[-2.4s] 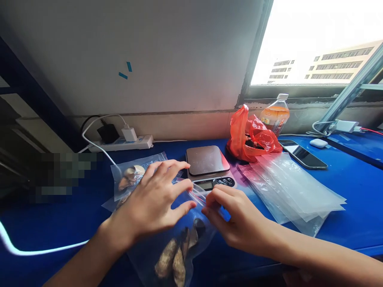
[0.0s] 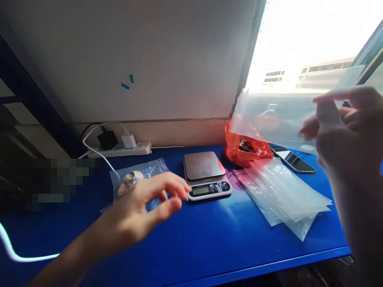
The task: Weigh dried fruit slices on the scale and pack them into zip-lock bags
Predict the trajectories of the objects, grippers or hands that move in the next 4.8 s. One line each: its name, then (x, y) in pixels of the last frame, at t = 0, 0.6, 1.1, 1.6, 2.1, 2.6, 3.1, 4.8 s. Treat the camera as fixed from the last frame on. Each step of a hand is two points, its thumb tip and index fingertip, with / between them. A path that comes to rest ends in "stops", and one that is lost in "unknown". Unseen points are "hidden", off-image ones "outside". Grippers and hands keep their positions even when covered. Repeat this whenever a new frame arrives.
clear zip-lock bag for dried fruit: (287, 108) (207, 233) (222, 238) (190, 236) (209, 265) (199, 262) (152, 207) hidden
clear zip-lock bag for dried fruit: (136, 177) (136, 177) (136, 177) (136, 177) (136, 177) (136, 177) (136, 177) (140, 184)
left hand: (174, 195)/(182, 186) (183, 194)/(181, 209) (182, 204)/(180, 215) (174, 183)/(175, 203) (200, 214)/(193, 228) (190, 208)/(182, 228) (130, 161)/(125, 188) (167, 173)/(168, 179)
right hand: (308, 105)/(300, 106) (238, 169)/(237, 167) (225, 186)/(231, 204) (216, 198)/(220, 210) (207, 217)/(199, 210) (210, 214)/(205, 209) (229, 180)/(227, 169) (293, 222)/(282, 187)

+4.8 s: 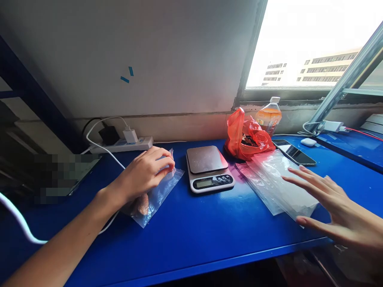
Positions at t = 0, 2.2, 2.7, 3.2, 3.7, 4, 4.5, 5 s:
clear zip-lock bag for dried fruit: (144, 177) (152, 186) stops
stack of empty zip-lock bags: (278, 185) (298, 163) (332, 197) (285, 188) (270, 174) (279, 177) stops
red plastic bag of dried fruit: (248, 139) (248, 139) (248, 139) (248, 139) (238, 132) (247, 135) (240, 135) (246, 133)
left hand: (169, 166)/(171, 172) (275, 161)/(265, 146) unknown
right hand: (292, 210)/(283, 177) (296, 160)/(284, 150) (305, 166)/(307, 171) (270, 171)/(261, 161) (262, 162)/(268, 146) (260, 143)/(264, 127) (249, 131)/(246, 130) (202, 278)/(205, 274)

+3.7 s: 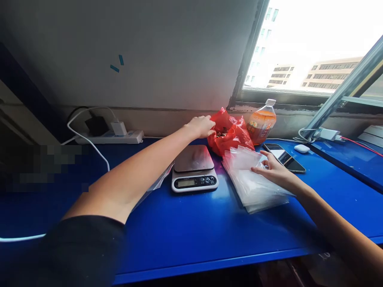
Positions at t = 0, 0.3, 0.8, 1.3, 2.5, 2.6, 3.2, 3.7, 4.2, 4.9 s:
clear zip-lock bag for dried fruit: (157, 182) (157, 182) (157, 182) (135, 183) (129, 181) (126, 180) (134, 201) (143, 198) (158, 203) (172, 154)
left hand: (213, 133)/(216, 129) (223, 148)/(224, 133) (183, 190)/(188, 163) (162, 172)/(150, 176) (162, 181)/(153, 187) (160, 181)/(153, 188) (183, 198)/(172, 215) (172, 181)/(167, 193) (178, 229)/(190, 179) (159, 191)/(153, 133)
right hand: (250, 167)/(259, 151) (249, 147)/(255, 131) (241, 134)/(237, 133) outside/(161, 285) (178, 231)/(180, 230) (178, 227)/(178, 226) (179, 197)/(188, 188) (188, 194)/(188, 192) (170, 224)/(176, 179) (201, 181)/(191, 169)

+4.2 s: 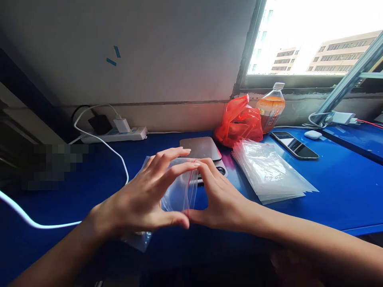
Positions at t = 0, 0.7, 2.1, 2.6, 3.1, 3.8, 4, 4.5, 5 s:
clear zip-lock bag for dried fruit: (168, 195) (164, 132) hidden (249, 102) (248, 107) (265, 80) hidden (173, 202) (186, 149)
left hand: (190, 219)/(198, 170) (171, 177)/(158, 118) (184, 186)/(192, 160) (183, 189)/(197, 169) (184, 191)/(200, 173) (190, 193)/(201, 172) (151, 166)/(153, 124) (191, 174)/(196, 158) (162, 139)/(165, 131)
right hand: (181, 215)/(184, 171) (213, 168)/(200, 157) unknown

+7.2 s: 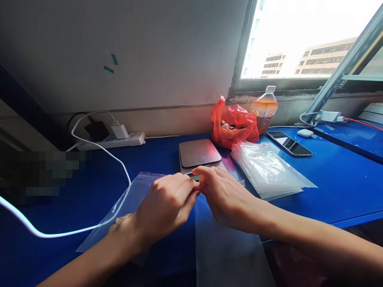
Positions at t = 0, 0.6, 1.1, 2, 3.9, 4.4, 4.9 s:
clear zip-lock bag for dried fruit: (227, 243) (204, 220) (182, 172) (287, 149) hidden hidden hidden
clear zip-lock bag for dried fruit: (126, 215) (126, 215) (126, 215) (136, 221) (148, 236) (161, 235) (164, 242)
left hand: (197, 189)/(197, 194) (177, 170)/(179, 175) (152, 151)/(150, 156) (156, 181)/(157, 178) (184, 195)/(187, 200) (196, 190)/(191, 197) (193, 191)/(190, 195)
right hand: (208, 189)/(193, 176) (214, 170)/(209, 159) (228, 150)/(220, 150) (279, 124)/(282, 129) (206, 216)/(224, 207) (200, 197)/(203, 184) (197, 197)/(201, 199)

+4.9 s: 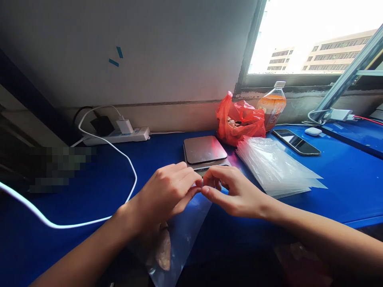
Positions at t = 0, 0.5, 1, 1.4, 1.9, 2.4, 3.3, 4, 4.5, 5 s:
clear zip-lock bag for dried fruit: (171, 235) (191, 244) (208, 229) (187, 214) (221, 200) (221, 110) (257, 96) (271, 66) (202, 141) (200, 220)
left hand: (200, 186)/(196, 190) (192, 197)/(188, 200) (174, 202)/(164, 200) (169, 165)/(167, 168) (193, 162)/(189, 164) (190, 78)/(188, 78) (164, 159)/(174, 161) (176, 164)/(186, 165) (165, 140)/(165, 148) (187, 175)/(179, 187)
right hand: (204, 192)/(207, 194) (212, 191)/(211, 195) (216, 172)/(223, 176) (221, 172)/(222, 180) (246, 155)/(243, 160) (261, 181)/(259, 168) (268, 100)/(272, 96) (297, 56)/(288, 59) (230, 146)/(227, 153) (214, 172)/(224, 174)

